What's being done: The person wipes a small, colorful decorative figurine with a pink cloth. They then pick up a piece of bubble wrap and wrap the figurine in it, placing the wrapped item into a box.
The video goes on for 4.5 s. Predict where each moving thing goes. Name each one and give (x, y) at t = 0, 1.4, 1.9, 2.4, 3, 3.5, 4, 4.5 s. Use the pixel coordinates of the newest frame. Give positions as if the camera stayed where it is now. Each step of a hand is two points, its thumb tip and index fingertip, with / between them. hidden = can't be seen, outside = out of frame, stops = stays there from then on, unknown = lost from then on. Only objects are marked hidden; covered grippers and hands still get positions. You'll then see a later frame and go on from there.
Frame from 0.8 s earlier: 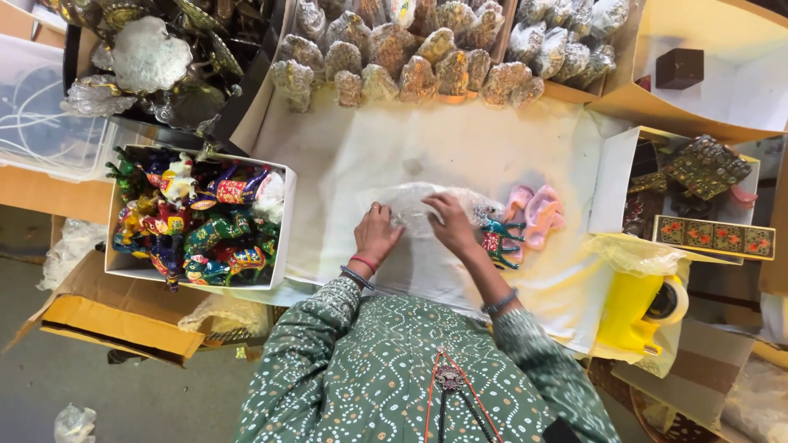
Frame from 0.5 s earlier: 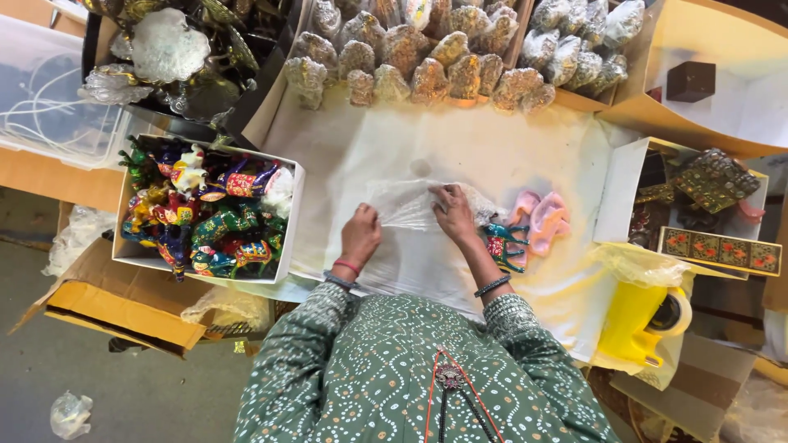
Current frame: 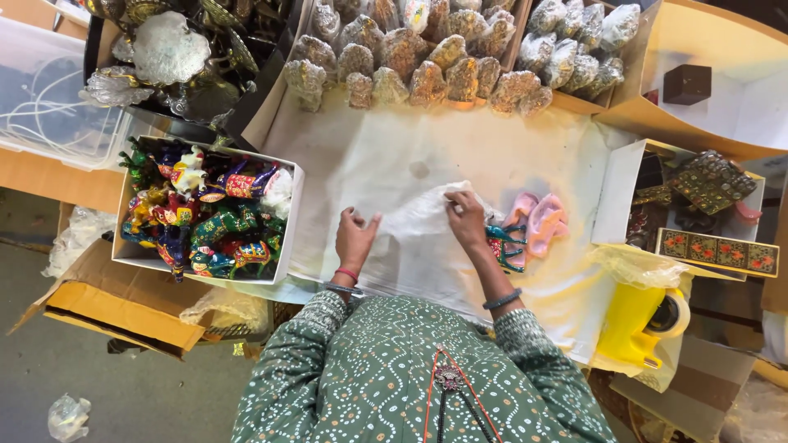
clear bubble wrap piece: (425, 210) (435, 210) (419, 206) (420, 191) (410, 191) (450, 220) (438, 219) (430, 219)
teal painted animal figurine: (504, 246) (509, 263) (461, 206) (436, 216) (452, 207) (495, 273) (454, 198) (440, 196)
left hand: (375, 214)/(353, 209) (394, 186)/(404, 181) (393, 172)/(403, 169) (400, 142)/(386, 135) (380, 181)/(365, 159) (427, 172)/(430, 181) (424, 173)/(408, 165) (412, 173)/(405, 168)
right hand: (446, 204)/(446, 194) (501, 281)/(512, 250) (456, 227)/(465, 198) (438, 235)/(438, 204) (446, 217)/(461, 180) (486, 275)/(508, 251) (446, 207)/(457, 192) (427, 203)/(437, 184)

